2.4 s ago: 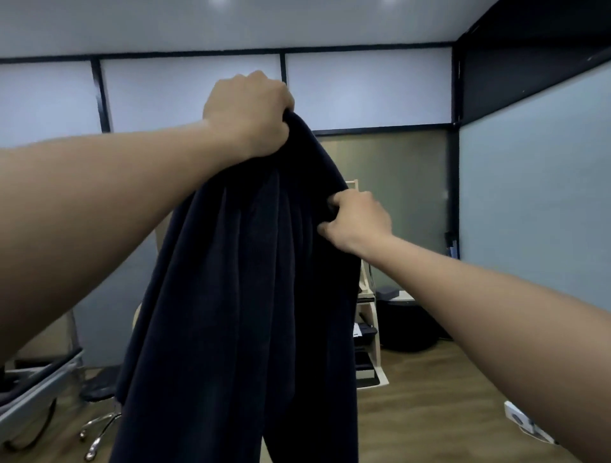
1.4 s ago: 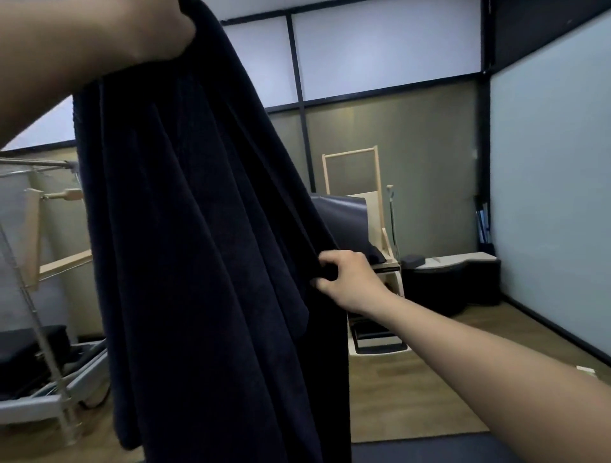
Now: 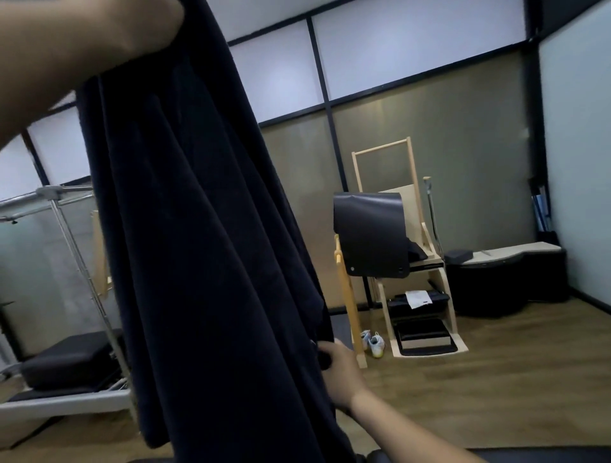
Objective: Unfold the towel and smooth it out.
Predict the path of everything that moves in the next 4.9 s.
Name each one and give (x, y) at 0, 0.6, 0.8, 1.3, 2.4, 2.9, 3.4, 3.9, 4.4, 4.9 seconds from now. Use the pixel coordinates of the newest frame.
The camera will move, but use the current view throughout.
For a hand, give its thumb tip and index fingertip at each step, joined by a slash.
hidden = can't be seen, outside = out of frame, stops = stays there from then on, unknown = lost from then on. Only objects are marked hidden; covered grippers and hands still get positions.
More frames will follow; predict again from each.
navy towel with white logo: hidden hidden hidden hidden hidden (253, 285) (262, 353) (346, 429) outside outside

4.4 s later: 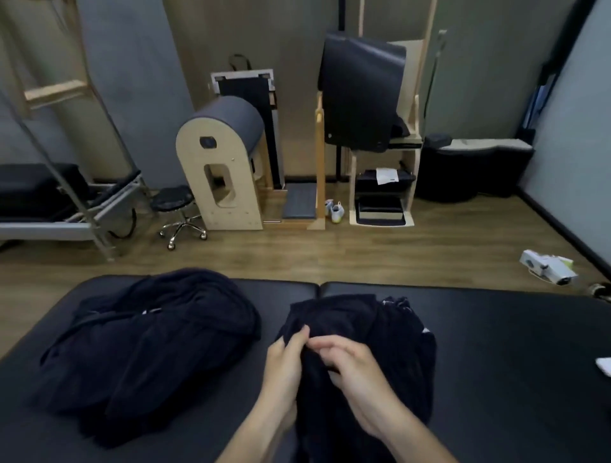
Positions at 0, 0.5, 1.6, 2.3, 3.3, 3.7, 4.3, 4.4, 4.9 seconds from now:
navy towel with white logo: (368, 358) (342, 370) (337, 380) (343, 389) (347, 391) (345, 389) (352, 388) (352, 392) (361, 365)
left hand: (312, 331)/(325, 340) (317, 326)/(320, 330) (348, 338)/(353, 331) (338, 327)/(360, 319) (332, 329)/(336, 317) (344, 331)/(349, 330) (345, 329)/(353, 325) (345, 326)/(353, 325) (370, 264)/(380, 263)
right hand: (320, 356)/(301, 348) (296, 361)/(308, 342) (328, 326)/(325, 323) (350, 327)/(351, 312) (348, 335)/(337, 333) (351, 327)/(346, 334) (352, 327)/(346, 322) (350, 331)/(341, 321) (378, 286)/(383, 283)

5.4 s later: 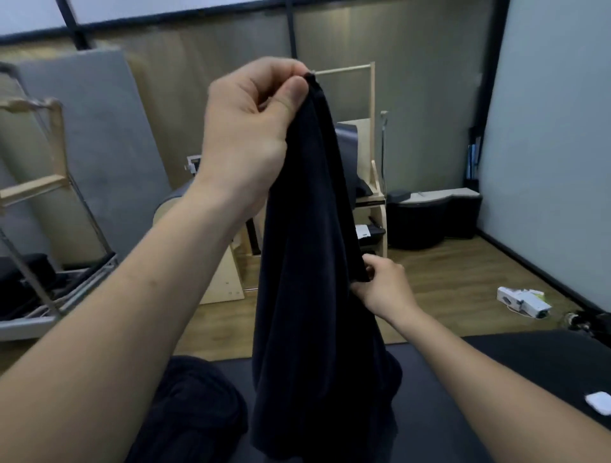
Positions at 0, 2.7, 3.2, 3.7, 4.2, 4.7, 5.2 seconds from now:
navy towel with white logo: (320, 310) (224, 256) (342, 263) (345, 292) (367, 308) (381, 325) (393, 355)
left hand: (300, 83)/(317, 86) (206, 17)/(213, 26) (321, 113)/(327, 120) (351, 250)/(354, 230) (415, 376)/(407, 320) (328, 408)/(335, 382) (338, 430)/(332, 393)
right hand: (350, 283)/(356, 282) (394, 213)/(395, 207) (313, 132)/(323, 147) (367, 148)/(361, 156) (393, 129)/(382, 130) (432, 106)/(423, 110) (441, 157)/(437, 161)

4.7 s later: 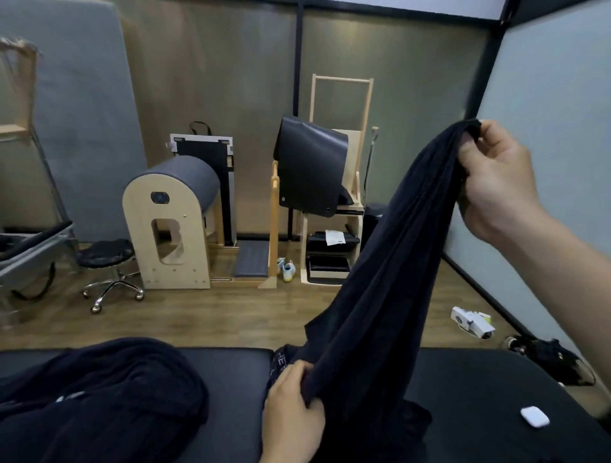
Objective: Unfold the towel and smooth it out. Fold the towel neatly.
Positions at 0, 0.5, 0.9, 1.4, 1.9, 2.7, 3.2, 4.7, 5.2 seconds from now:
navy towel with white logo: (377, 325) (385, 354) (395, 360) (358, 313) (350, 132) (332, 64) (324, 137) outside outside
left hand: (309, 401)/(319, 376) (317, 423)/(314, 386) (331, 398)/(333, 381) (209, 244)/(216, 246) outside outside outside outside outside
right hand: (456, 129)/(449, 131) (456, 177)/(454, 180) (480, 182)/(478, 183) (504, 191)/(494, 191) outside outside (468, 21)/(470, 17) outside outside

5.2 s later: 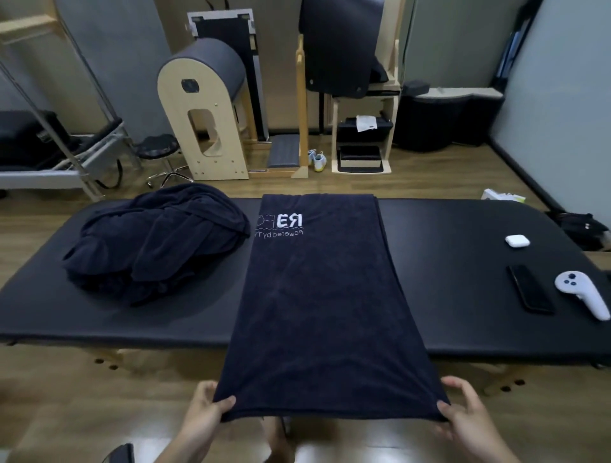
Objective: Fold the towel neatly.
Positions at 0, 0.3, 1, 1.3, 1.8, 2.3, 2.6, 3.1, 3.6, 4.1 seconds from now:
navy towel with white logo: (325, 301) (327, 315) (327, 321) (322, 289) (317, 247) (319, 252) (321, 258) (322, 266) stops
left hand: (235, 409)/(224, 395) (218, 443)/(233, 399) outside/(231, 448) (216, 404)/(219, 397) (254, 254)/(259, 269) (259, 288)/(261, 293) (241, 300)/(251, 304) (252, 292)/(246, 281) (257, 285)/(255, 291) (255, 285)/(250, 284)
right hand: (441, 413)/(439, 391) (443, 458)/(434, 445) (438, 458)/(440, 452) (456, 391)/(447, 375) (370, 255)/(383, 264) (388, 298)/(387, 298) (401, 310)/(399, 310) (383, 286)/(394, 282) (391, 286)/(389, 287) (393, 288)/(396, 289)

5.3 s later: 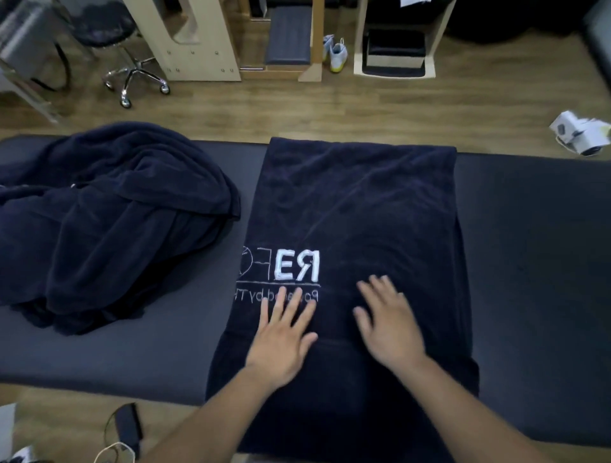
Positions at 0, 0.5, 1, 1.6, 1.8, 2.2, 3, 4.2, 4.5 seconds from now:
navy towel with white logo: (351, 296) (352, 255) (348, 239) (358, 238) (359, 234) (355, 228) (352, 262) (354, 307) (354, 306)
left hand: (313, 333)/(306, 306) (324, 169)/(319, 151) (287, 131)/(286, 137) (287, 138)/(289, 139) (280, 124)/(281, 125) (323, 150)/(323, 137) (293, 133)/(282, 128) (250, 412)/(222, 381) (238, 418)/(219, 410)
right hand: (359, 307)/(362, 285) (348, 180)/(355, 160) (437, 155)/(447, 159) (442, 145)/(446, 150) (468, 140)/(468, 146) (397, 160)/(399, 148) (428, 153)/(441, 144) (452, 428)/(464, 404) (441, 455)/(473, 442)

